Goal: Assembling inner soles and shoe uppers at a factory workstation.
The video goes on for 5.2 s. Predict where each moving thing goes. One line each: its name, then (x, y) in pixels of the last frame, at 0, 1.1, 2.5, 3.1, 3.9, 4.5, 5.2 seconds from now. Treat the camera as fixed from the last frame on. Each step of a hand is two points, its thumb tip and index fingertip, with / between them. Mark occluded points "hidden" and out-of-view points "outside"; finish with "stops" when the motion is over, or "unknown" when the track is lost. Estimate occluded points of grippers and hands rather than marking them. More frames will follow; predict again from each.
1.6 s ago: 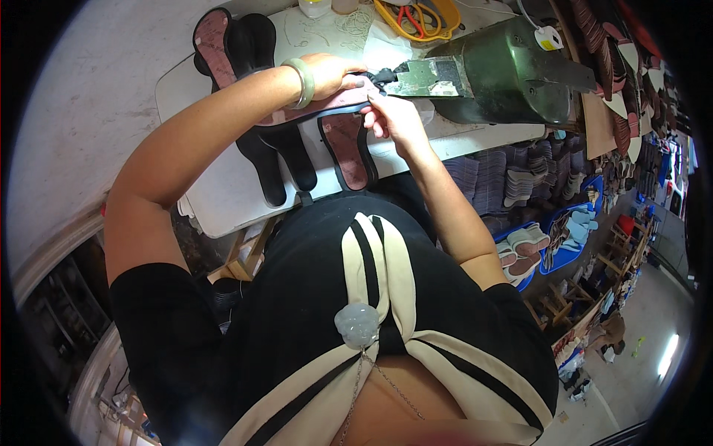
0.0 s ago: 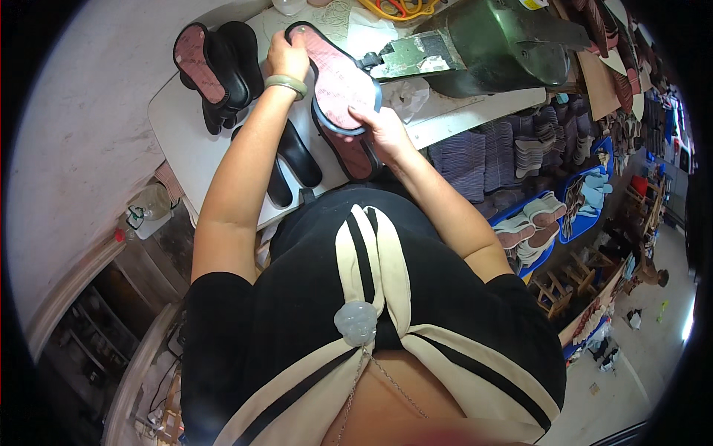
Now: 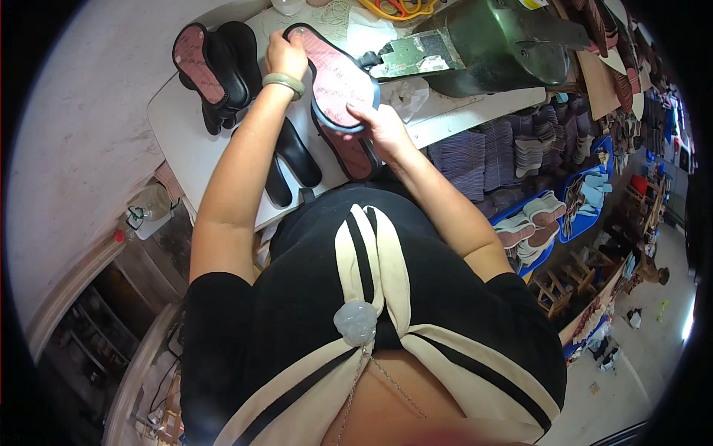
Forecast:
pink insole with black leather cover: (331, 79) (324, 115) (275, 145) (298, 145) stops
pink insole with black leather cover: (351, 152) (351, 152) (351, 152) (295, 162) (316, 107) (323, 64) (287, 101)
left hand: (299, 31)/(283, 34) (336, 81)/(322, 69) (243, 98)/(225, 93) (319, 140)/(320, 133) (331, 79)/(319, 69) (359, 65)/(352, 31) (347, 72)/(352, 55)
right hand: (351, 108)/(340, 111) (361, 79)/(349, 78) (310, 175)/(306, 148) (334, 159)/(332, 132) (347, 123)/(354, 77) (362, 98)/(351, 103) (363, 84)/(359, 99)

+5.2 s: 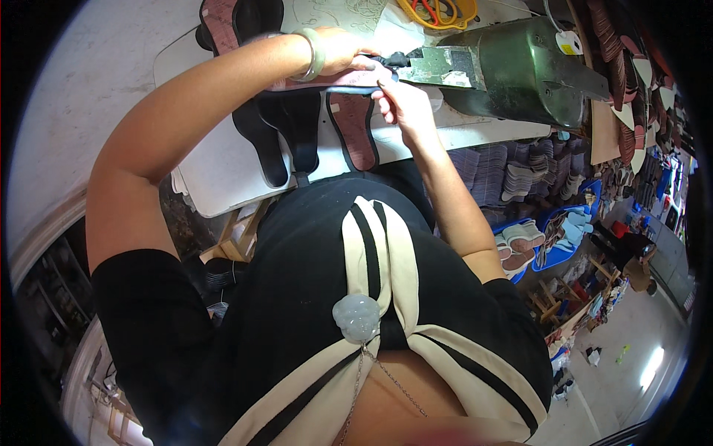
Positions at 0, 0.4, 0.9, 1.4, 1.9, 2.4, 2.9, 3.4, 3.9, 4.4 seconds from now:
pink insole with black leather cover: (317, 80) (327, 122) (380, 117) (367, 80) (350, 68) (338, 73) (350, 111) (370, 96) (359, 80) (303, 124)
left hand: (370, 66)/(377, 51) (372, 69)/(374, 50) (373, 62)/(351, 51) (353, 21)/(332, 12) (370, 56)/(377, 23) (355, 64)/(359, 45) (362, 78)/(353, 50) (363, 60)/(336, 43) (353, 44)/(320, 26) (307, 130)/(307, 120)
right hand: (383, 82)/(375, 96) (390, 113)/(379, 121) (383, 167)/(366, 160) (369, 127)/(356, 125) (368, 98)/(355, 104) (372, 85)/(362, 99) (383, 88)/(372, 98) (376, 120)/(366, 110) (377, 110)/(369, 105) (361, 113)/(379, 102)

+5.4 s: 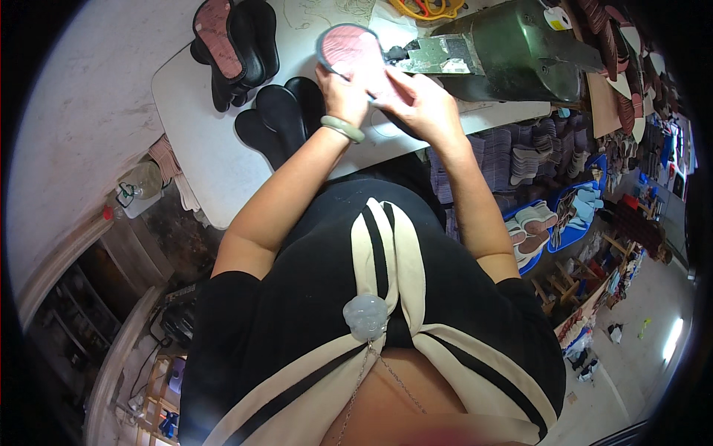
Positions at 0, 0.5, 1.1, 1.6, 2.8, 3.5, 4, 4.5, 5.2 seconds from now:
pink insole with black leather cover: (371, 76) (377, 44) (340, 56) (368, 116) (385, 70) (395, 74) (363, 94) (405, 101) (362, 96)
left hand: (358, 64)/(339, 55) (383, 46)/(370, 4) (368, 57)/(374, 48) (376, 63)/(374, 45) (317, 11)/(305, 10) (338, 54)/(354, 39) (332, 49)/(327, 36) (362, 66)/(338, 43) (343, 39)/(315, 33)
right hand: (378, 104)/(393, 70) (388, 95)/(375, 101) (381, 73)/(372, 88) (399, 120)/(383, 125) (356, 98)/(345, 106) (366, 59)/(351, 76) (361, 51)/(356, 71) (369, 115)/(363, 106) (383, 103)/(370, 93)

